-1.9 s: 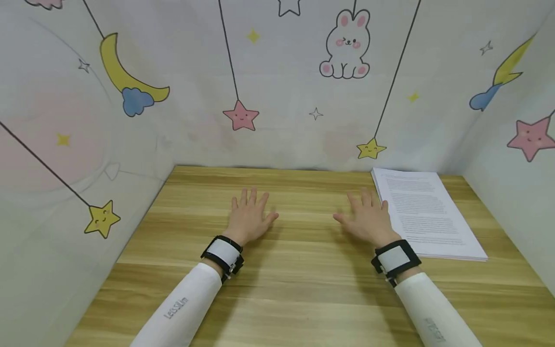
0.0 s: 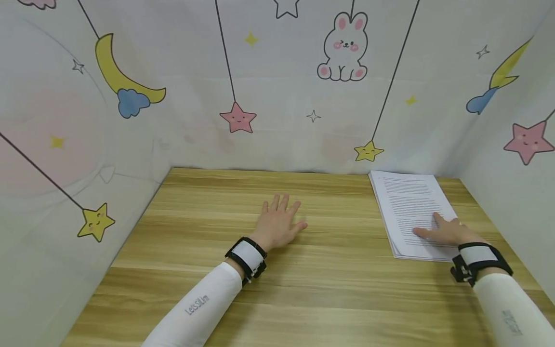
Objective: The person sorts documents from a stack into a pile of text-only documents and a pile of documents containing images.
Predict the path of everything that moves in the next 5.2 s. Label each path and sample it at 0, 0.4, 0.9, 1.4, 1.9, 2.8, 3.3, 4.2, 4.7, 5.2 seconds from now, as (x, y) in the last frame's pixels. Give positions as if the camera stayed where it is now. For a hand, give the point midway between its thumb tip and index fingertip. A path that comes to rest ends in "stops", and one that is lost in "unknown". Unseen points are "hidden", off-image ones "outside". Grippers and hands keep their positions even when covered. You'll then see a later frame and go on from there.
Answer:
white text-only sheet: (417, 211) (417, 211) (412, 211) (401, 211) (401, 211) (400, 211) (397, 208) (395, 207) (391, 201) (359, 195)
left hand: (298, 211) (300, 212) (308, 215) (327, 226) (364, 250) (375, 253) unknown
right hand: (418, 220) (422, 221) (414, 223) (410, 217) (420, 215) (432, 206) (434, 209) (396, 214) (391, 208) (360, 200)

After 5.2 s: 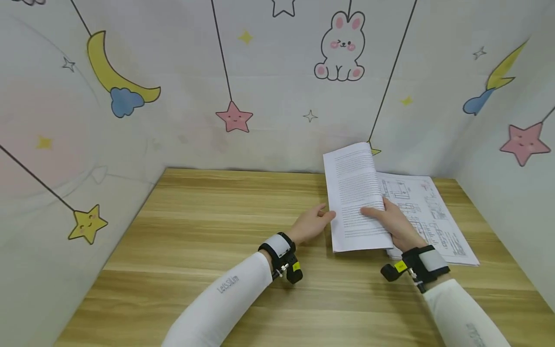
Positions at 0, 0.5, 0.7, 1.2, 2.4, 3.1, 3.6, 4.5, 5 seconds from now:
white text-only sheet: (356, 197) (325, 193) (319, 193) (301, 184) (265, 198) (234, 206) (227, 208) stops
left hand: (325, 207) (302, 196) (298, 198) (283, 189) (230, 198) (198, 206) (191, 208) (192, 212) (195, 208)
right hand: (358, 201) (327, 199) (320, 200) (327, 194) (288, 200) (258, 210) (255, 207) (257, 220) (258, 217)

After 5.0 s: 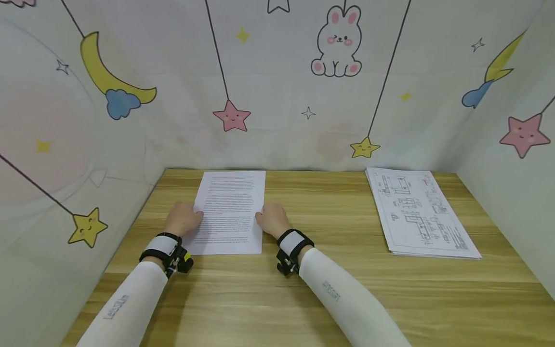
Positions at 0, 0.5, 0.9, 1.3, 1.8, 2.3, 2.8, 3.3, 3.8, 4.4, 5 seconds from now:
white sheet with technical drawings: (418, 209) (418, 209) (418, 209) (418, 209) (418, 209) (418, 209) (415, 209) (403, 209) (402, 209) stops
left hand: (195, 209) (222, 191) (250, 189) (268, 191) (288, 202) (306, 212) unknown
right hand: (258, 216) (279, 200) (307, 187) (325, 189) (361, 193) (406, 207) (416, 215) (405, 216) (408, 213) (404, 216) (429, 204)

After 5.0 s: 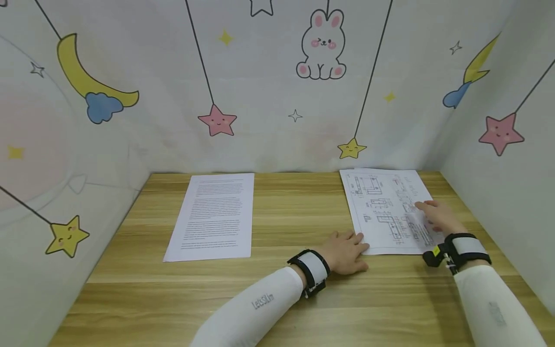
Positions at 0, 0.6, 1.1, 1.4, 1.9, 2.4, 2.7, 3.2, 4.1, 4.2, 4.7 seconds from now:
right hand: (415, 203) (412, 211) (412, 210) (409, 211) (402, 215) (406, 209) (412, 206) (409, 208) (394, 218) (393, 217) (393, 205)

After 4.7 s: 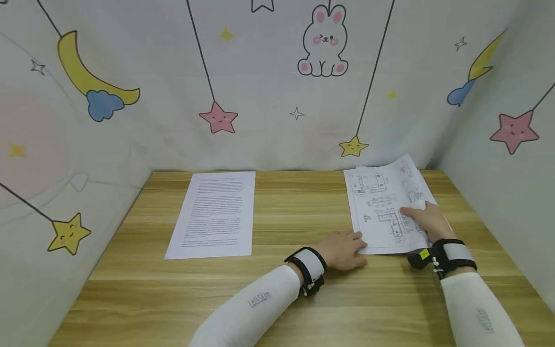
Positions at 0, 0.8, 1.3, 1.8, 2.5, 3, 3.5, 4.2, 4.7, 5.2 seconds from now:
white sheet with technical drawings: (388, 206) (366, 188) (329, 190) (309, 198) (301, 210) stops
left hand: (361, 251) (323, 199) (300, 198) (276, 202) (269, 212) (269, 216) (268, 219) (301, 211) (345, 232) (360, 247)
right hand: (396, 204) (377, 189) (342, 189) (334, 196) (325, 207) (328, 211) (333, 212) (388, 202) (400, 209) (396, 213)

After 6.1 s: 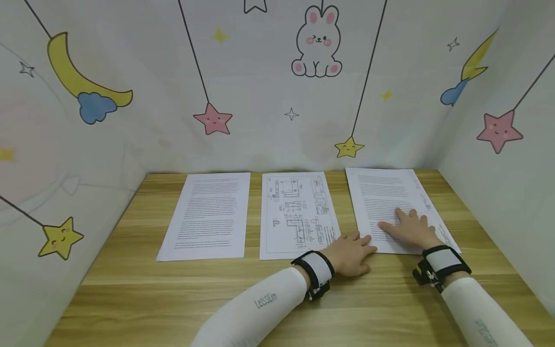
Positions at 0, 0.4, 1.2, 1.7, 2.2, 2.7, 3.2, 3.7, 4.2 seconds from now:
white text-only sheet: (391, 208) (391, 208) (391, 208) (390, 208) (390, 207) (394, 208) (396, 198) (377, 190) (339, 190)
right hand: (383, 215) (402, 208) (404, 216) (407, 218) (406, 213) (419, 206) (423, 200) (405, 193) (367, 189)

